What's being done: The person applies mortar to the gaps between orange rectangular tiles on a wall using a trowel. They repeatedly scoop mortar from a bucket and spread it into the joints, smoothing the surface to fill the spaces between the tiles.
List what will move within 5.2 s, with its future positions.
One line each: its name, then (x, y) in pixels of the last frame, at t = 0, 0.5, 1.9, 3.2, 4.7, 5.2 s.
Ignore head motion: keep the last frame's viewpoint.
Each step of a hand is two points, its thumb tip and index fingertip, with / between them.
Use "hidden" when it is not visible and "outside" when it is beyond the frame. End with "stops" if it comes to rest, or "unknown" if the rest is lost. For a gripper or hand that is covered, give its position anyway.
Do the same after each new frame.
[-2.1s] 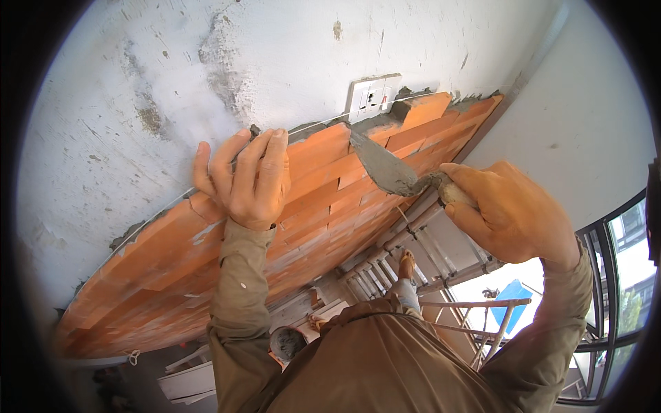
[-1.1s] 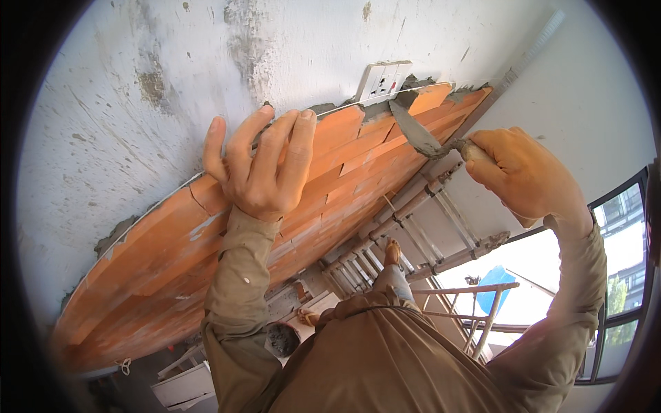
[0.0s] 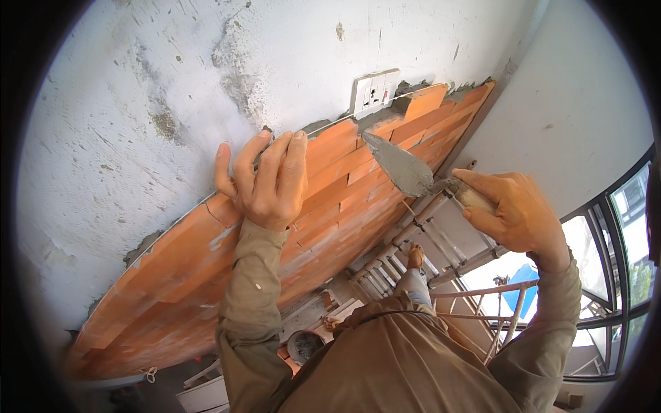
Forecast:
pointed trowel with wooden handle: (426, 185) (493, 184) (462, 172) (489, 149) (456, 147) (460, 150)
left hand: (293, 140)/(300, 136) (325, 176)/(334, 170) (344, 167)/(352, 147) (333, 164)/(347, 149) (304, 166)/(297, 150) (294, 137)/(295, 134)
right hand: (478, 214)/(465, 175) (481, 211)/(476, 194) (423, 165)/(432, 150) (461, 132)/(465, 130) (447, 183)/(456, 174) (466, 182)/(470, 162)

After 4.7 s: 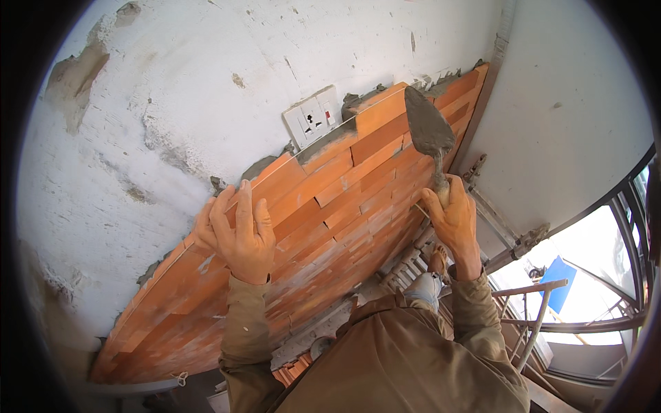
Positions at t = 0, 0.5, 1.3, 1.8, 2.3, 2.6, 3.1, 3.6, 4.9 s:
pointed trowel with wooden handle: (436, 150) (437, 154) (429, 126) (455, 117) (465, 115) (463, 117) (429, 126) (467, 121) (464, 101)
left hand: (260, 199)/(250, 187) (245, 175)/(244, 174) unknown
right hand: (428, 192)/(441, 180) (448, 190)/(449, 166) (451, 166)/(448, 142) (470, 161)/(468, 139) (488, 152)/(481, 131) (481, 155)/(479, 133) (456, 159)/(451, 138) (469, 170)/(482, 144) (474, 148)/(481, 127)

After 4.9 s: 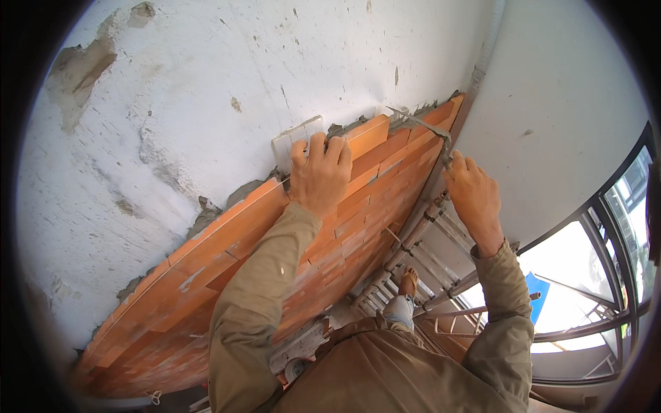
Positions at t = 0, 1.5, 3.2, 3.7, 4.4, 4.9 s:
pointed trowel with wooden handle: (440, 133) (463, 149) (347, 320) (313, 362) (306, 367) (306, 367)
left hand: (336, 151)/(340, 148) (331, 151)/(337, 141) (368, 354)/(358, 360) (369, 349)/(359, 365) (354, 354)/(350, 364) (347, 362)/(347, 370)
right hand: (447, 177)/(454, 158) (450, 184)/(460, 176) (370, 323)/(367, 312) (321, 359)/(322, 351) (284, 373)/(279, 367) (276, 379)/(273, 373)

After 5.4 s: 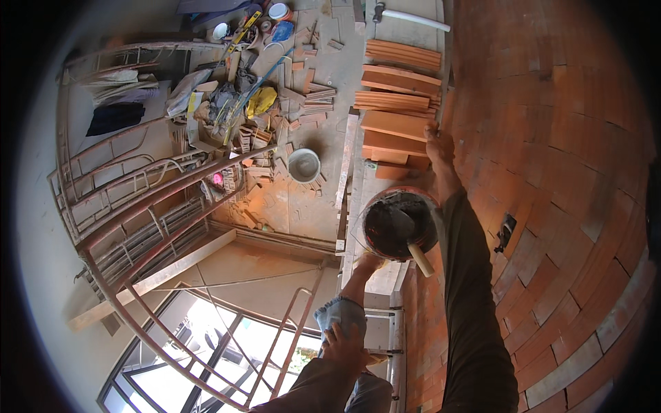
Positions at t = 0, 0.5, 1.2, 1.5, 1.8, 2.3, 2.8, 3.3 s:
long orange rectangular tile: (397, 125) (415, 308) outside outside hidden hidden hidden hidden
left hand: (364, 349)/(353, 324) (363, 318)/(350, 303) outside outside unknown
right hand: (425, 124)/(429, 134) (449, 339)/(440, 324) outside outside unknown

